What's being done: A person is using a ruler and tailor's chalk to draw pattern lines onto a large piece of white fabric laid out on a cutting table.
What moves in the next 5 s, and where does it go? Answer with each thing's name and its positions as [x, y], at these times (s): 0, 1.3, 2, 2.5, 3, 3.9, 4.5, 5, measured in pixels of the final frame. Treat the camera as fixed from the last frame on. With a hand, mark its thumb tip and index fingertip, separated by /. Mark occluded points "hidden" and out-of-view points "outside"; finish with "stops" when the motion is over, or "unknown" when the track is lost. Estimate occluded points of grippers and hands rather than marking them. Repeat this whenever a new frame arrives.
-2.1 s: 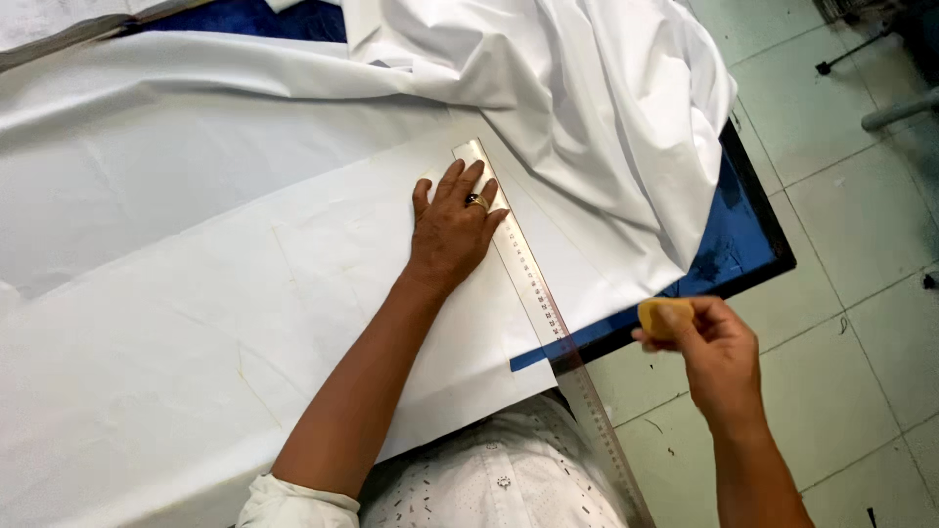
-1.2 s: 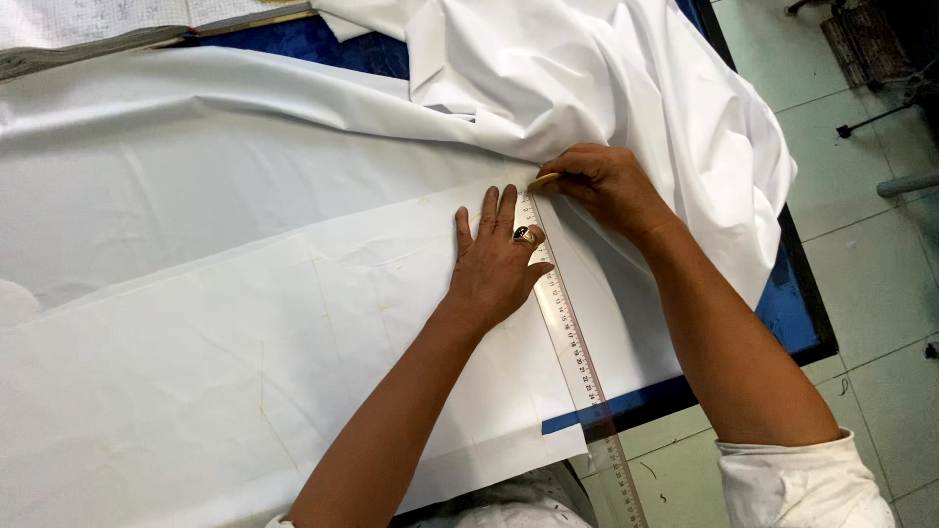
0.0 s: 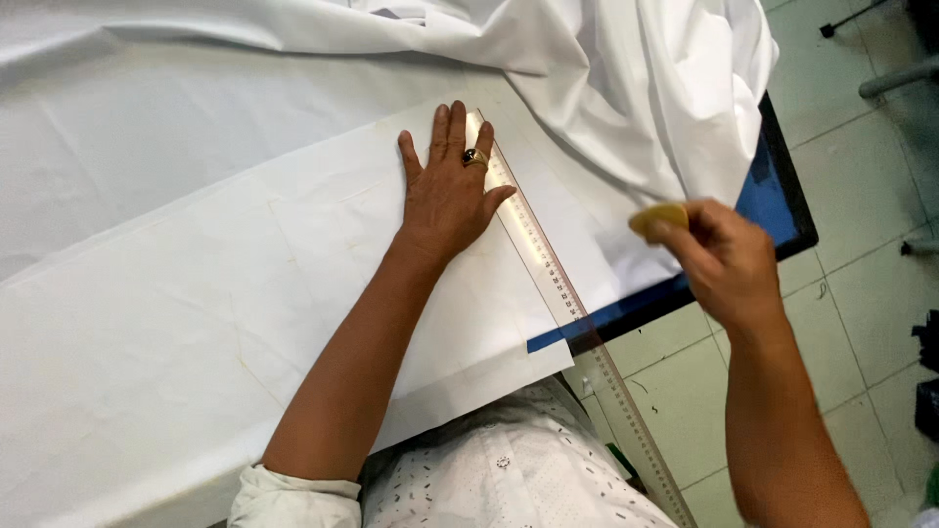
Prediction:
long clear plastic ruler: [568, 312] [498, 375] [498, 359] [492, 350] [489, 345] [432, 272] [240, 258] [242, 236]
yellow tailor's chalk: [659, 220] [546, 394] [564, 277] [422, 120] [421, 123] [577, 355] [455, 167] [469, 163]
left hand: [511, 188]/[485, 126] [452, 245]/[426, 183] [444, 219]/[430, 187] [447, 225]/[431, 192] [447, 225]/[430, 190] [460, 329]/[466, 279] [230, 285]/[202, 252] [222, 267]/[212, 241]
right hand: [651, 223]/[641, 215] [549, 397]/[541, 384] [553, 280]/[560, 271] [421, 128]/[410, 113] [419, 125]/[411, 116] [567, 356]/[565, 352] [441, 165]/[452, 156] [453, 164]/[460, 150]

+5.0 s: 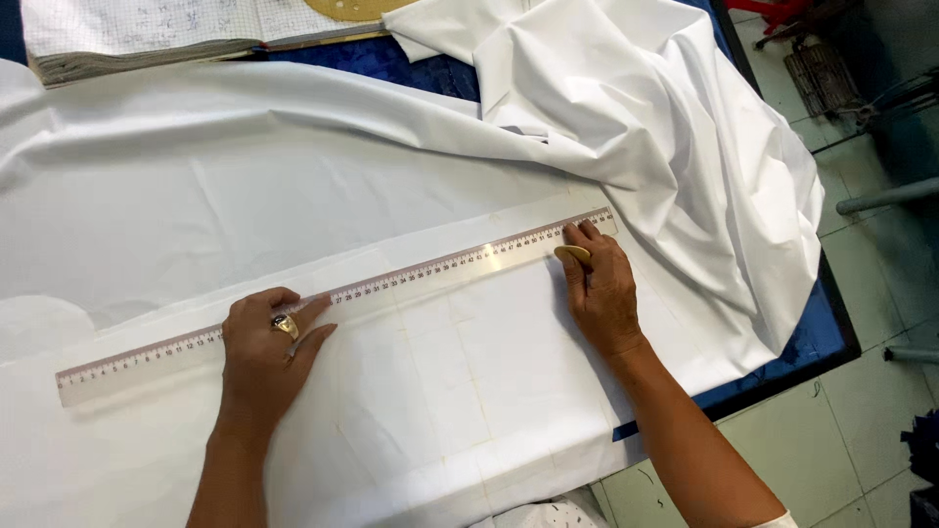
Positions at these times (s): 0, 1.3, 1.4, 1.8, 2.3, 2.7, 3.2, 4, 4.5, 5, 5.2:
long clear plastic ruler: [359, 299] [362, 296] [364, 297] [353, 298] [359, 295] [360, 295] [360, 299] [357, 295] [372, 341] [281, 335] [99, 237]
yellow tailor's chalk: [574, 255] [569, 258] [568, 257] [563, 257] [462, 228] [459, 235] [590, 204] [569, 326] [654, 352] [555, 426] [504, 447]
left hand: [327, 326]/[324, 300] [340, 324]/[336, 303] [394, 328]/[384, 299] [510, 316]/[480, 269] [523, 323]/[478, 266] [523, 322]/[478, 267] [523, 320]/[477, 267] [377, 315]/[395, 287] [415, 358]/[435, 342] [186, 295]/[141, 265] [45, 152]/outside
right hand: [559, 254]/[566, 243] [558, 257]/[566, 242] [556, 258]/[564, 244] [552, 257]/[560, 247] [464, 234]/[461, 224] [463, 238]/[461, 232] [599, 204]/[591, 197] [566, 328]/[560, 323] [649, 353]/[651, 346] [555, 437]/[543, 415] [515, 452]/[499, 437]

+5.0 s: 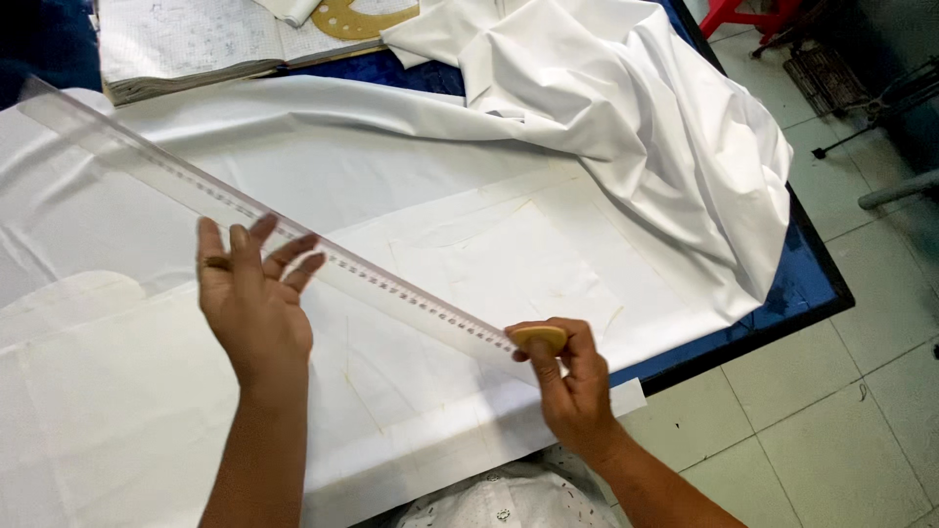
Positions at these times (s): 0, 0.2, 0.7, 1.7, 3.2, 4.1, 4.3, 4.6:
long clear plastic ruler: [301, 257] [168, 174] [345, 245] [335, 238] [331, 231] [161, 290] [88, 335] [186, 306]
yellow tailor's chalk: [537, 339] [488, 350] [578, 270] [526, 239] [532, 204] [451, 330] [498, 242] [534, 178]
left hand: [229, 226]/[195, 217] [137, 104]/[73, 46] [411, 221]/[385, 219] [418, 213]/[395, 210] [413, 206]/[390, 206] [106, 232]/[100, 223] [17, 285]/[15, 260] [71, 272]/[66, 282]
right hand: [536, 345]/[526, 332] [497, 352]/[485, 344] [578, 268]/[573, 267] [519, 243]/[528, 248] [529, 215]/[542, 221] [455, 329]/[457, 335] [498, 250]/[493, 239] [530, 177]/[526, 186]

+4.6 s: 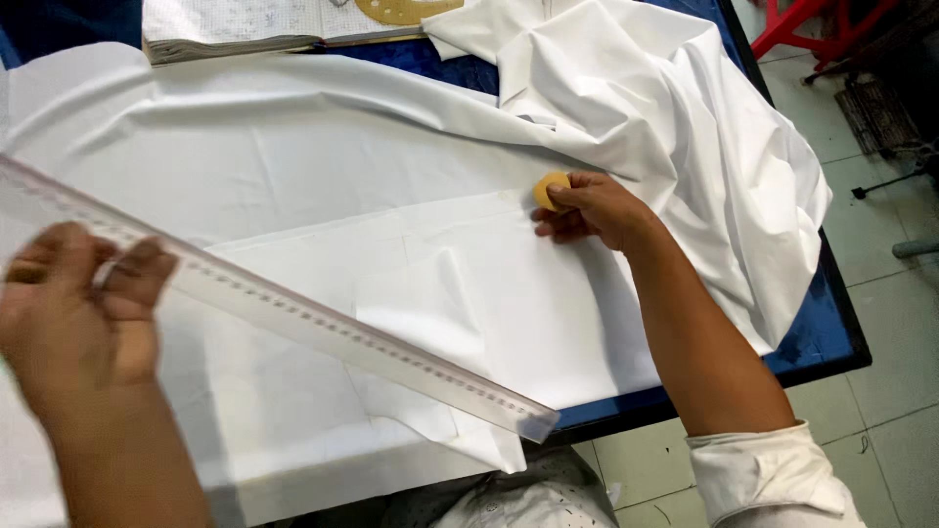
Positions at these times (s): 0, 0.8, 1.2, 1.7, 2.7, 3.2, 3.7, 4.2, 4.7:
long clear plastic ruler: [191, 274] [539, 351] [560, 418] [557, 411] [560, 416] [561, 419] [562, 414] [557, 403] [552, 398]
yellow tailor's chalk: [552, 191] [574, 390] [582, 451] [579, 451] [580, 450] [579, 446] [584, 450] [546, 221] [534, 199]
left hand: [84, 228]/[78, 237] [531, 318]/[522, 326] [527, 286]/[518, 248] [520, 283]/[517, 245] [523, 285]/[518, 249] [538, 311]/[519, 245] [539, 313]/[518, 244] [536, 318]/[522, 244] [539, 326]/[519, 246]
right hand: [548, 190]/[542, 198] [576, 388]/[565, 379] [580, 455]/[576, 449] [578, 452]/[574, 443] [580, 451]/[573, 449] [578, 453]/[572, 447] [587, 454]/[583, 447] [543, 225]/[551, 233] [529, 204]/[538, 207]

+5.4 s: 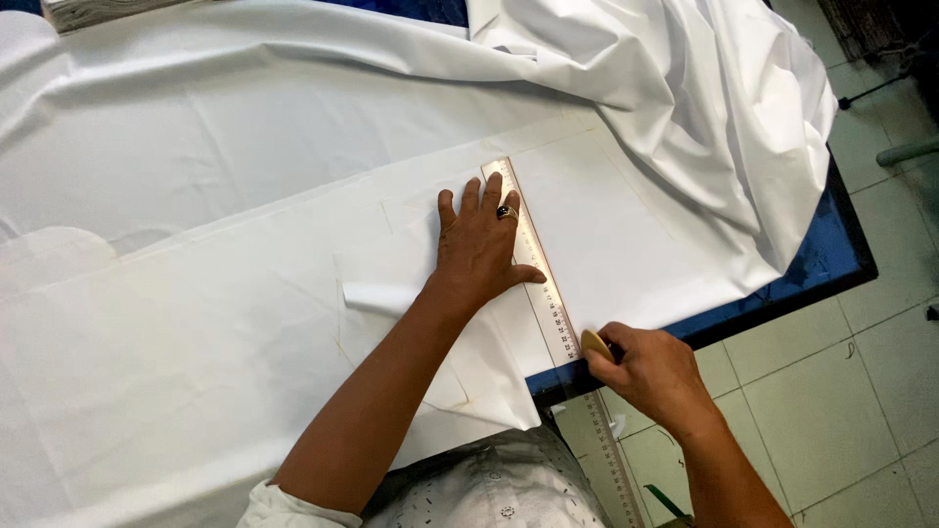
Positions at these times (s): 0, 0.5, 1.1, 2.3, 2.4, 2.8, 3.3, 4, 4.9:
long clear plastic ruler: [566, 361] [570, 366] [572, 367] [565, 357] [565, 357] [566, 364] [569, 370] [580, 387] [555, 360]
yellow tailor's chalk: [596, 345] [611, 415] [647, 298] [530, 165] [530, 165] [514, 173] [656, 306] [616, 439] [592, 446]
left hand: [542, 280]/[512, 196] [546, 276]/[511, 193] [544, 279]/[514, 196] [541, 281]/[520, 199] [540, 281]/[518, 200] [532, 291]/[504, 212] [534, 288]/[504, 210] [492, 265]/[474, 220] [379, 388]/[388, 387]
right hand: [585, 354]/[600, 354] [613, 412]/[604, 407] [640, 303]/[641, 298] [531, 167]/[525, 159] [530, 168]/[524, 159] [522, 168]/[517, 171] [654, 312]/[653, 306] [614, 446]/[610, 433] [588, 455]/[590, 438]

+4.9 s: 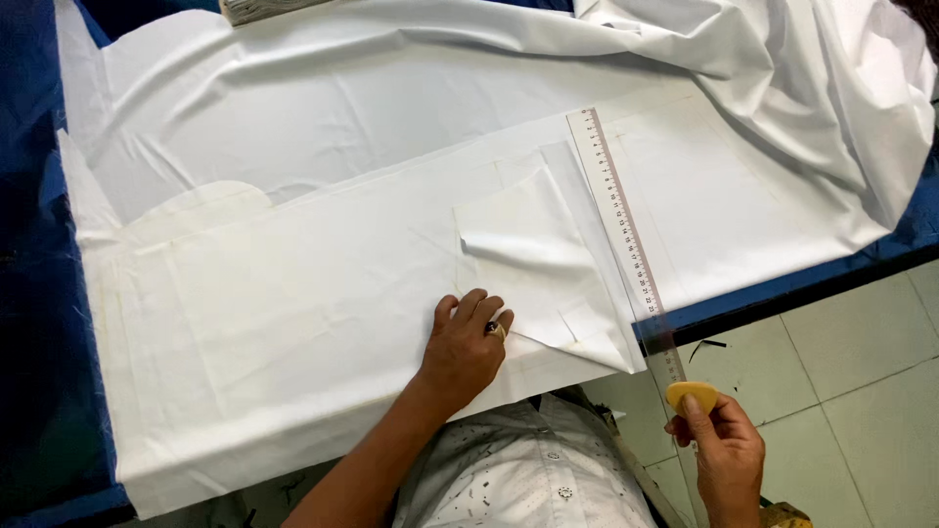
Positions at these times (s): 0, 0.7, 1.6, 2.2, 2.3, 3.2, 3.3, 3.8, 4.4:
long clear plastic ruler: [648, 315] [567, 331] [411, 473] [476, 443] [471, 435] [466, 432] [466, 431] [468, 433] [485, 453]
yellow tailor's chalk: [691, 396] [600, 353] [547, 270] [510, 275] [497, 283] [486, 281] stops
flat cut white fabric pattern piece: [389, 301] [386, 298] [391, 326] stops
left hand: [493, 322]/[502, 321] [467, 328]/[462, 315] [440, 492]/[398, 478] [488, 384]/[457, 375] [482, 379]/[452, 370] stops
right hand: [688, 402]/[686, 390] [603, 359]/[594, 353] [543, 272]/[544, 282] [514, 282]/[506, 270] [500, 289]/[497, 280] [488, 286]/[488, 276] stops

